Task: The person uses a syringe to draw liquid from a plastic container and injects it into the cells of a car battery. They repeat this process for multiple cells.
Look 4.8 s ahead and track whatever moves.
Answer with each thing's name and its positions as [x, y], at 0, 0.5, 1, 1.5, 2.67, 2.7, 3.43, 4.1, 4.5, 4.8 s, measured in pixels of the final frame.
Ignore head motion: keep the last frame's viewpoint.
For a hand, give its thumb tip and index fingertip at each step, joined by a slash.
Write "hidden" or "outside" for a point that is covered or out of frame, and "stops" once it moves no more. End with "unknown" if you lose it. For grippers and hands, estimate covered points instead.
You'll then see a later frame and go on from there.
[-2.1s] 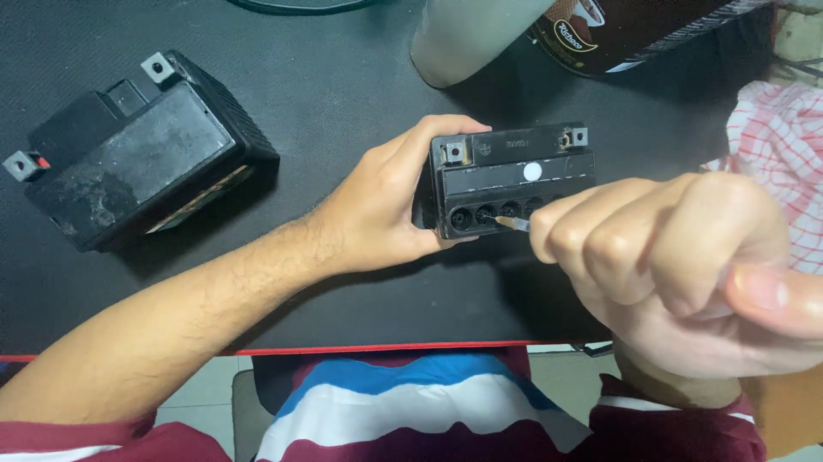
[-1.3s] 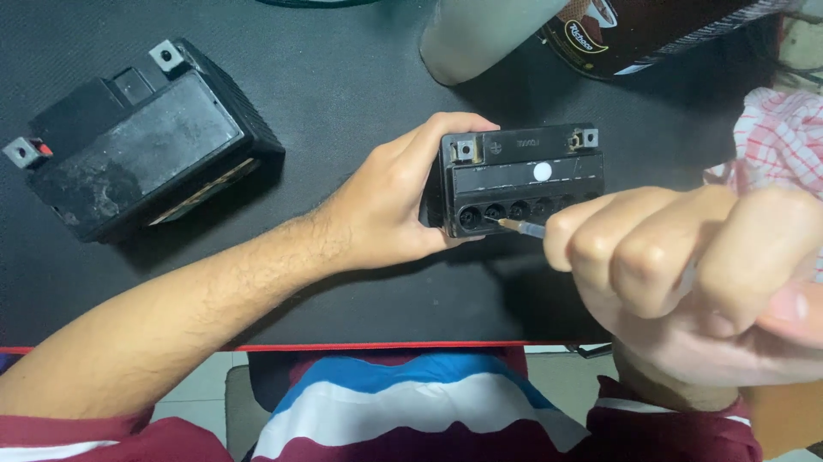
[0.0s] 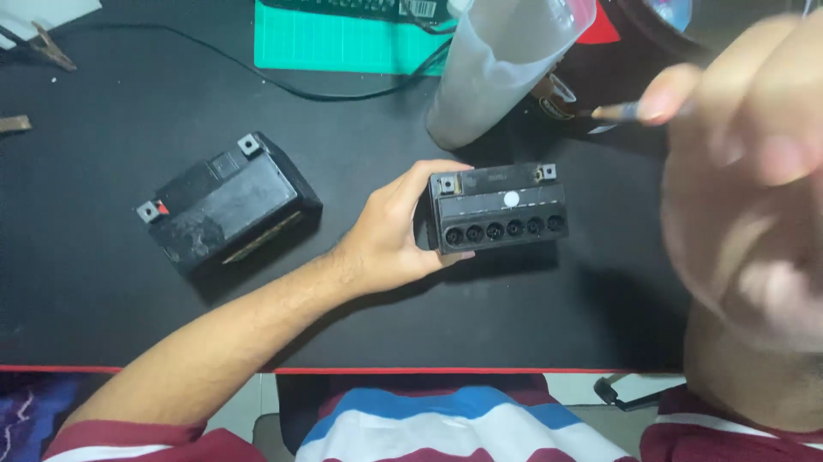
clear plastic syringe: [630, 113] outside outside outside outside outside outside outside outside outside
left hand: [472, 251]/[464, 174] [466, 244]/[462, 165] [463, 236]/[459, 161] [462, 235]/[462, 158] [462, 234]/[461, 158] [462, 233]/[461, 158] [464, 233]/[460, 157] [465, 234]/[462, 157] [465, 235]/[462, 155] [460, 241]/[462, 154]
right hand: [806, 153]/[816, 155] outside outside outside outside outside outside outside outside outside

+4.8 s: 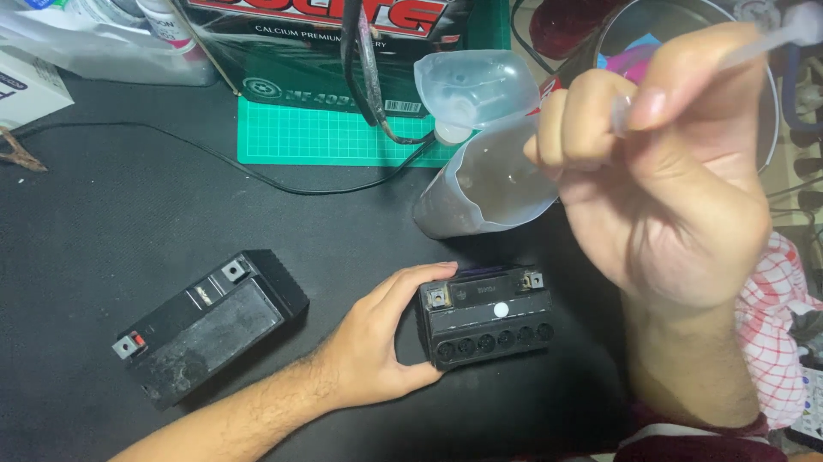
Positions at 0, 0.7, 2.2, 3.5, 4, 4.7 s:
clear plastic syringe: [621, 115] [621, 114] [584, 138] [615, 128] [673, 139] [617, 166]
left hand: [451, 357]/[451, 272] [450, 357]/[451, 272] [451, 355]/[450, 272] [450, 357]/[451, 271] [452, 356]/[452, 272] [457, 375]/[453, 281]
right hand: [649, 118]/[649, 119] [654, 114]/[651, 112] [736, 64]/[566, 133] [666, 101]/[625, 127] unknown

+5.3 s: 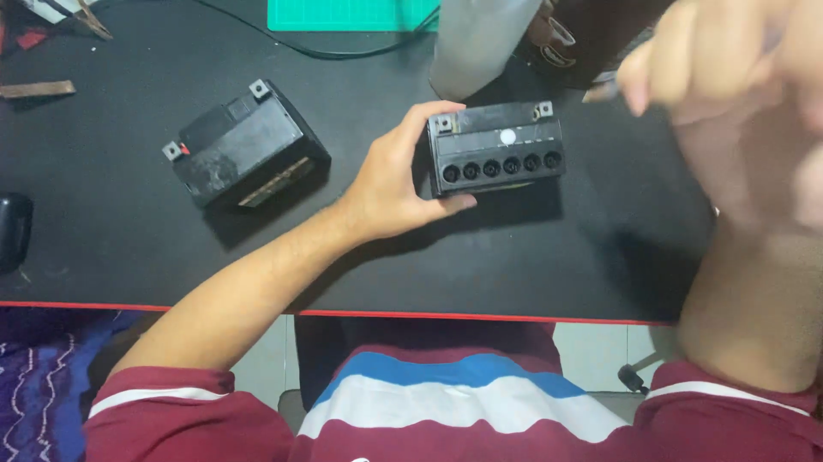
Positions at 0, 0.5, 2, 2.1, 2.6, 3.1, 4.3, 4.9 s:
clear plastic syringe: [612, 90] [648, 193] [559, 225] [537, 230] [511, 233] [518, 233] [550, 211] [599, 195]
left hand: [469, 202]/[456, 112] [469, 215]/[461, 138] [434, 229]/[400, 163] [435, 229]/[400, 163] [434, 230]/[398, 163] [437, 230]/[398, 162] [436, 230]/[400, 162] [377, 413]/[337, 400]
right hand: [810, 110]/[800, 121] [757, 222]/[707, 211] [640, 283]/[583, 226] [620, 286]/[563, 230] [578, 278]/[545, 234] [589, 261]/[548, 234] [625, 210]/[558, 229] [676, 191]/[603, 208]

